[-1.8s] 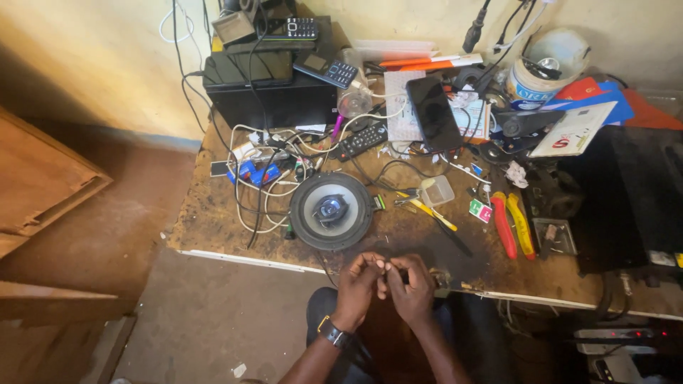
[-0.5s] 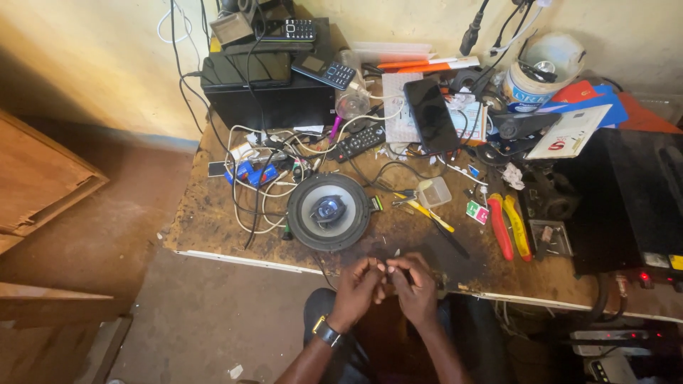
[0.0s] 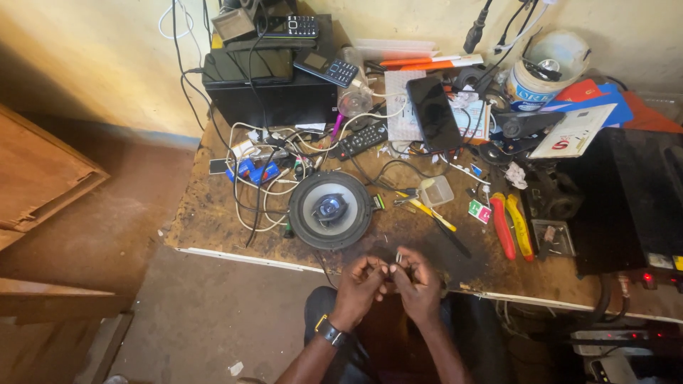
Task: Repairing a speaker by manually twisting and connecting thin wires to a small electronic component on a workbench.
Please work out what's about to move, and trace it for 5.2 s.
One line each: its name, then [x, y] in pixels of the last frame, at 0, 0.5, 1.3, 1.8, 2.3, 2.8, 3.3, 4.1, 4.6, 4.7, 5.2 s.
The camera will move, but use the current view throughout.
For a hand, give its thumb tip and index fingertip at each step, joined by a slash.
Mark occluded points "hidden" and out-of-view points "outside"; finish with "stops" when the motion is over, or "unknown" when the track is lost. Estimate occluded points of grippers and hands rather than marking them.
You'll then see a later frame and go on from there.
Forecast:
right hand: [396, 268]/[400, 250] [395, 271]/[396, 271] [395, 273]/[393, 270] [393, 270]/[391, 272] [391, 267]/[390, 263] [415, 247]/[407, 236] [398, 261]/[392, 262] [396, 263]/[398, 269] [399, 261]/[398, 265] [400, 261]/[396, 263] [396, 260]/[395, 258]

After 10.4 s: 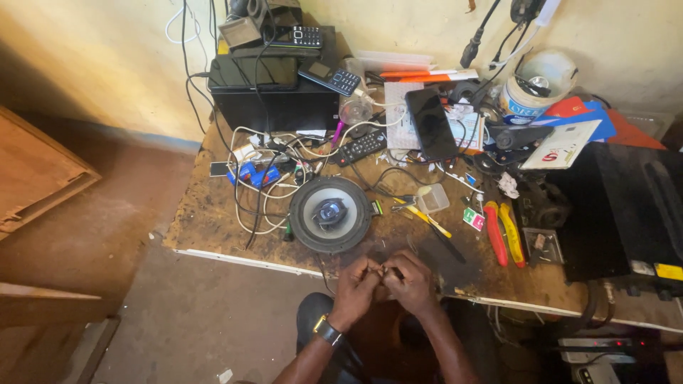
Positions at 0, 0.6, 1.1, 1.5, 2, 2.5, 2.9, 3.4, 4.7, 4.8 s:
right hand: [393, 268]/[388, 269] [405, 257]/[400, 252] [386, 267]/[382, 256] [393, 269]/[388, 266] [399, 267]/[392, 260] [389, 267]/[383, 260] [389, 267]/[384, 265] [389, 270]/[388, 273] [398, 258]/[398, 253] [397, 257]/[401, 240]

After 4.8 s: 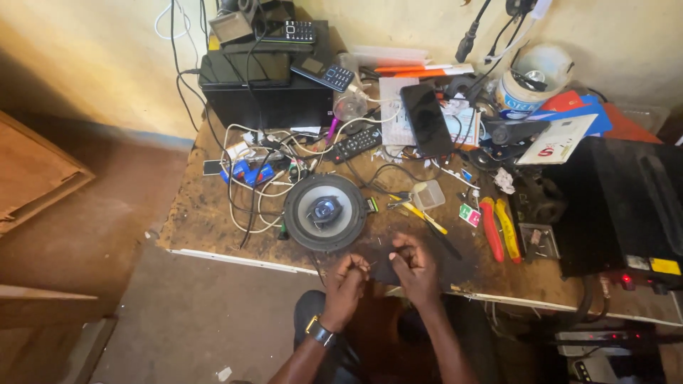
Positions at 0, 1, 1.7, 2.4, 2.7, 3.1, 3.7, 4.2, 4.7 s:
small metal nail clipper: [395, 204] [395, 204] [395, 204] [395, 204] [395, 204] [397, 214] [386, 264] [382, 263] [392, 267]
right hand: [393, 255]/[397, 237] [388, 262]/[382, 260] [388, 261]/[385, 266] [409, 248]/[406, 239] [401, 233]/[397, 223] [410, 221]/[406, 208] [397, 265]/[391, 259] [386, 284]/[388, 253] [387, 278]/[409, 251]

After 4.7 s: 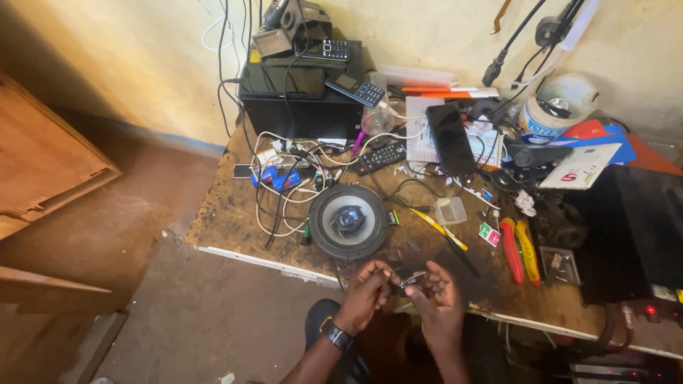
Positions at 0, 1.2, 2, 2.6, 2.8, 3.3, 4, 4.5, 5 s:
thin black wire: [393, 276] [396, 281] [399, 286] stops
left hand: [389, 270]/[390, 276] [393, 279]/[389, 284] [396, 282]/[395, 286] [398, 284]/[396, 290] [399, 284]/[399, 290] stops
right hand: [407, 289]/[429, 265] [403, 285]/[401, 277] [415, 278]/[408, 290] [409, 282]/[409, 291] [421, 278]/[425, 291] [408, 280]/[406, 290] [407, 288]/[406, 291] [411, 286]/[416, 299] [409, 287]/[409, 291]

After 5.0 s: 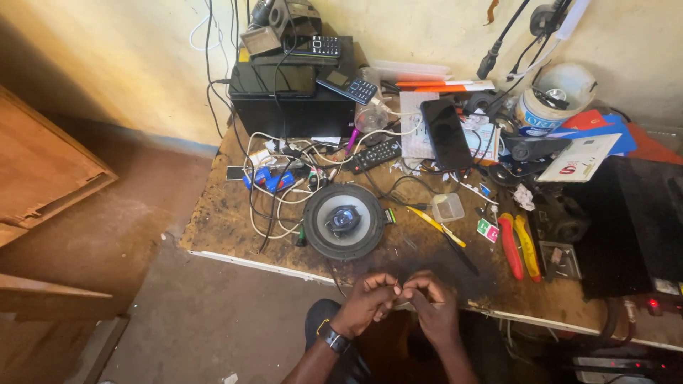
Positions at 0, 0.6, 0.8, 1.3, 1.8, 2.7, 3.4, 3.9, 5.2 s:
left hand: [400, 289]/[397, 294] [400, 287]/[398, 293] [400, 288]/[398, 294] [399, 287]/[398, 293] [398, 284]/[395, 291] [396, 281]/[394, 290] [393, 280]/[393, 288] [395, 278]/[392, 286] [392, 275]/[396, 282]
right hand: [406, 288]/[407, 292] [419, 287]/[416, 280] [416, 291]/[415, 290] [411, 292]/[406, 289] [413, 281]/[412, 304] [408, 281]/[405, 298] [407, 289]/[405, 285] [409, 285]/[408, 301] [421, 275]/[413, 285]

